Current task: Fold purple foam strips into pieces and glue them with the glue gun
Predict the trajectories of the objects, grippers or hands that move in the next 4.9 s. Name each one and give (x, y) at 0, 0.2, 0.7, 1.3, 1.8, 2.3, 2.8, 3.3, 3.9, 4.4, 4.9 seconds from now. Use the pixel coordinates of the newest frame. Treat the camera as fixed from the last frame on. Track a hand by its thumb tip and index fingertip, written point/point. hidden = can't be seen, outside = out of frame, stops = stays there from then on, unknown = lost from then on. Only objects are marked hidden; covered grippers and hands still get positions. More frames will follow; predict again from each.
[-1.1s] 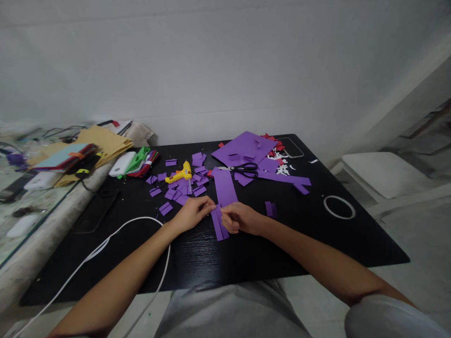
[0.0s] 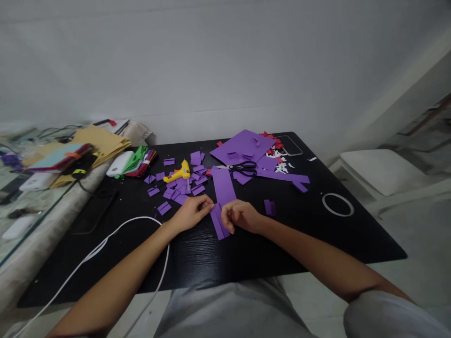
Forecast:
narrow purple foam strips: (219, 222) (220, 222) (220, 222) (220, 220) (220, 214) (221, 222) (222, 231) (218, 235) (220, 231) (223, 233) (222, 227)
left hand: (215, 205)/(213, 209) (215, 206)/(212, 209) (215, 206)/(213, 209) (215, 204)/(212, 207) (214, 199)/(211, 203) (217, 206)/(213, 211) (217, 212)/(215, 214) (215, 216)/(215, 217) (216, 210)/(215, 213) (214, 214)/(214, 214) (209, 207)/(207, 208)
right hand: (235, 219)/(226, 223) (236, 216)/(230, 213) (238, 213)/(228, 207) (230, 203)/(227, 201) (220, 206)/(222, 210) (219, 205)/(223, 207) (219, 211)/(221, 213) (221, 215)/(220, 215) (218, 213)/(220, 214) (219, 214)/(219, 214) (220, 209)/(222, 210)

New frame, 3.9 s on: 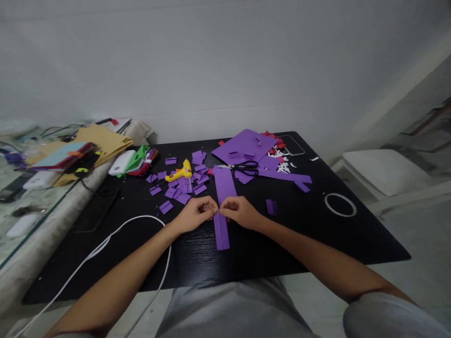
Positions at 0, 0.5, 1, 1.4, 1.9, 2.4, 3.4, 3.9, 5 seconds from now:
narrow purple foam strips: (221, 230) (224, 232) (224, 226) (222, 220) (219, 218) (218, 218) (217, 217) (217, 218) (213, 215)
left hand: (218, 210)/(216, 212) (216, 213)/(216, 214) (210, 206)/(209, 207) (207, 194)/(195, 217) (206, 195)/(207, 204) (203, 196)/(204, 189) (194, 196)/(200, 198) (193, 204)/(191, 210) (210, 204)/(215, 198)
right hand: (219, 212)/(222, 213) (221, 213)/(220, 214) (221, 208)/(223, 209) (221, 203)/(224, 204) (221, 203)/(223, 204) (221, 203)/(223, 203) (220, 204)/(223, 203) (220, 204)/(223, 203) (221, 204)/(219, 197)

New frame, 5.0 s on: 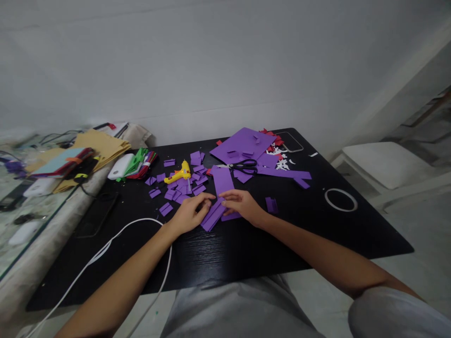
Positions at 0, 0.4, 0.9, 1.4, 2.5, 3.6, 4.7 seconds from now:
left hand: (210, 204)/(215, 199) (211, 209)/(216, 196) (217, 213)/(220, 199) (214, 204)/(220, 201) (213, 202)/(218, 202) (214, 207)/(216, 207) (217, 201)/(215, 207)
right hand: (221, 204)/(219, 197) (222, 201)/(220, 197) (223, 202)/(223, 196) (221, 203)/(221, 200) (220, 205)/(217, 202) stops

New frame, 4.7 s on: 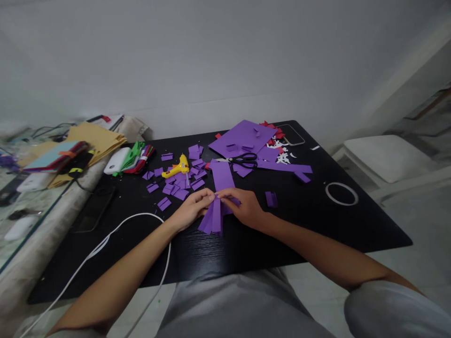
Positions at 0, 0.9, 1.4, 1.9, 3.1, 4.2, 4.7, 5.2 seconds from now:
narrow purple foam strips: (212, 217) (213, 219) (210, 215) (220, 217) (219, 214) (220, 214) (220, 219) (221, 223)
left hand: (216, 196)/(214, 201) (217, 198)/(214, 201) (214, 197)/(214, 196) (212, 211)/(221, 203) (211, 210)/(215, 201) (212, 207)/(216, 201) (217, 211)/(218, 202) (218, 215)/(220, 207)
right hand: (221, 199)/(216, 198) (222, 200)/(217, 200) (218, 201)/(217, 195) (219, 204)/(216, 199) (217, 202)/(219, 198) (217, 204)/(219, 198) (217, 207)/(218, 198) (219, 212)/(218, 202)

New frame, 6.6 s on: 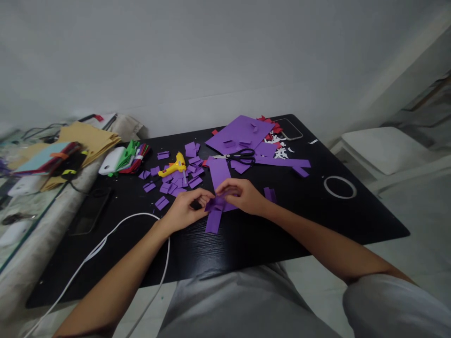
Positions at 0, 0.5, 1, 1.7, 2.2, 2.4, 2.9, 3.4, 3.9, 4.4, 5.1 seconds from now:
left hand: (211, 208)/(214, 199) (210, 206)/(212, 199) (210, 204)/(210, 198) (209, 199)/(206, 202) (211, 207)/(211, 202) (214, 208)/(212, 204) (214, 205)/(212, 204) (212, 203)/(212, 201) (209, 204)/(211, 203) (209, 205)/(212, 204) (210, 202)/(212, 202)
right hand: (226, 198)/(218, 193) (220, 206)/(217, 205) (224, 202)/(224, 199) (224, 203)/(222, 204) (219, 208)/(219, 205) (220, 209)/(218, 206) (218, 214)/(215, 204) (217, 204)/(216, 201) (217, 201)/(214, 199) (215, 203)/(217, 201) (215, 200)/(218, 201)

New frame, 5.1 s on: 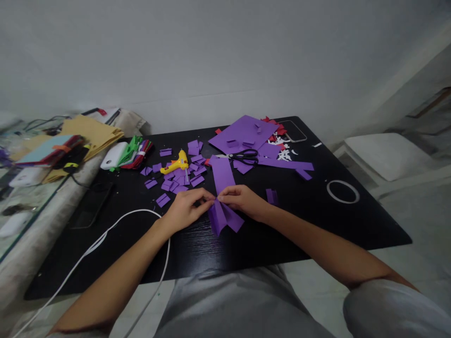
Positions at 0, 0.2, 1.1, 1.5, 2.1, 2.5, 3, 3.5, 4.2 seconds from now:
left hand: (211, 201)/(213, 201) (211, 201)/(214, 201) (211, 204)/(214, 202) (212, 206)/(215, 204) (213, 204)/(211, 199) (214, 207)/(211, 203) (212, 204)/(211, 200) (211, 204)/(210, 199) (214, 210)/(210, 211)
right hand: (217, 199)/(219, 201) (217, 200)/(219, 201) (216, 199)/(218, 200) (216, 203)/(218, 203) (222, 213)/(210, 207) (221, 209)/(216, 205) (219, 208)/(215, 204) (218, 208)/(214, 203) (218, 212)/(213, 206)

